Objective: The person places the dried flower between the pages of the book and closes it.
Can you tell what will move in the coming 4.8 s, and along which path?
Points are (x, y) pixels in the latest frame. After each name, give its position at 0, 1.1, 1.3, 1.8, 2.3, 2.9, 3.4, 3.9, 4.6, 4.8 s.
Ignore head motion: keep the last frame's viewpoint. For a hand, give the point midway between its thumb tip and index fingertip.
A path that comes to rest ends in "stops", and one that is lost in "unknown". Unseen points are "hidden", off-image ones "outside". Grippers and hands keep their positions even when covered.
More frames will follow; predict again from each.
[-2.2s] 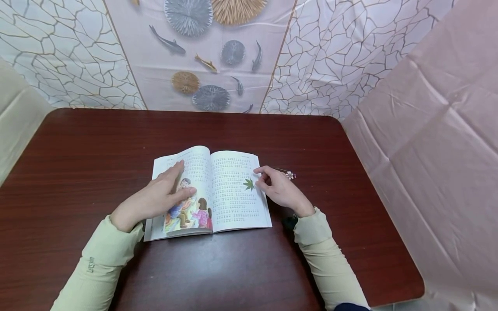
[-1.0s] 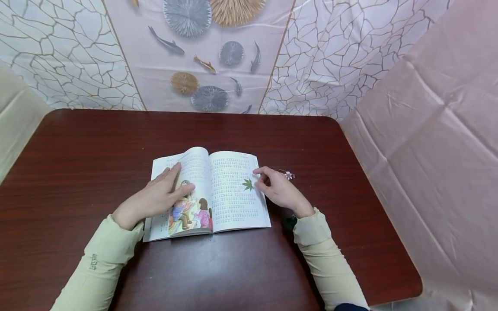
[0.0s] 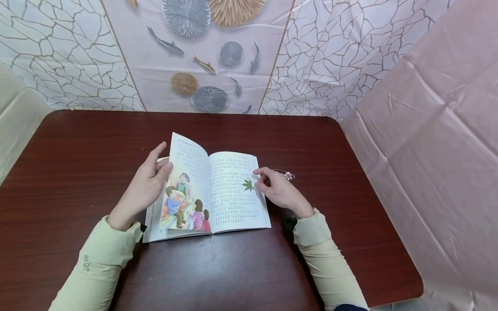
left hand: (177, 153) (198, 170) (201, 169) (203, 167) (197, 169) (168, 172) (175, 180) stops
right hand: (260, 179) (267, 180) (271, 180) (278, 178) (281, 175) (301, 176) (305, 187) (303, 190) stops

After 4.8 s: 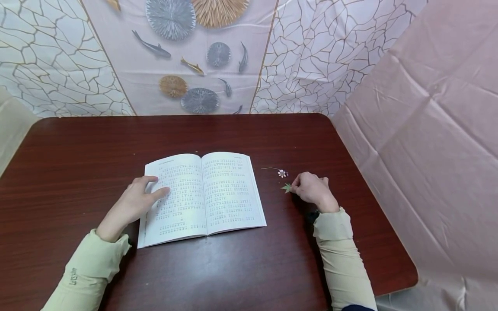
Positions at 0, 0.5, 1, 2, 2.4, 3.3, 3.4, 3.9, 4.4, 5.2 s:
green maple leaf: (287, 187) (287, 187) (288, 188) (286, 187) (286, 186) (281, 181) (280, 181) (269, 179) (261, 181) (255, 182)
right hand: (296, 189) (297, 188) (301, 189) (298, 190) (297, 191) (290, 187) (289, 187) (277, 186) (270, 187) (264, 188)

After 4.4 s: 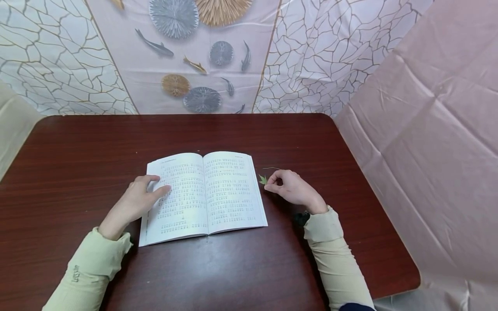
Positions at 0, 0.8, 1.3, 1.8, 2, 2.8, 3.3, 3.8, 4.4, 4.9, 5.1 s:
green maple leaf: (263, 181) (256, 182) (254, 182) (253, 182) (252, 182) (247, 183) (244, 185) (244, 185) (245, 186) (241, 186) (238, 186)
right hand: (272, 187) (266, 188) (263, 188) (261, 188) (260, 188) (256, 189) (255, 189) (255, 189) (257, 185) stops

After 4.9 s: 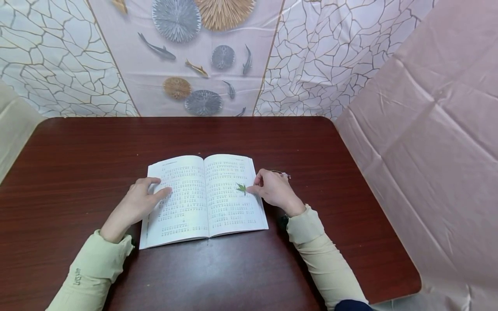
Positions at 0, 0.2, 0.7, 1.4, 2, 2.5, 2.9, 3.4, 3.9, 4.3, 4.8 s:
right hand: (257, 187) (255, 187) (251, 187) (255, 186) (267, 181) (273, 179) stops

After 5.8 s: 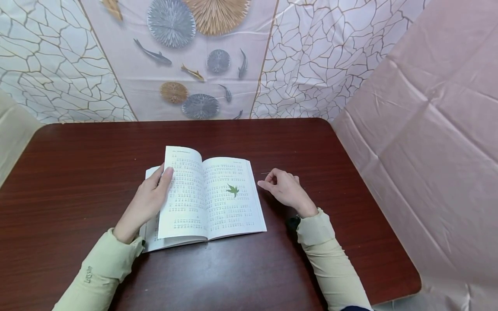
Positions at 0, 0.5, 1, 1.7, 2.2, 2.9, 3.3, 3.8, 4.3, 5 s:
left hand: (175, 164) (174, 166) (176, 173) (167, 174) (207, 196) (213, 207) (188, 192) (183, 191) unknown
right hand: (268, 183) (268, 182) (268, 182) (270, 182) (269, 182) (282, 171) (293, 172) (290, 176) (288, 177) (287, 180)

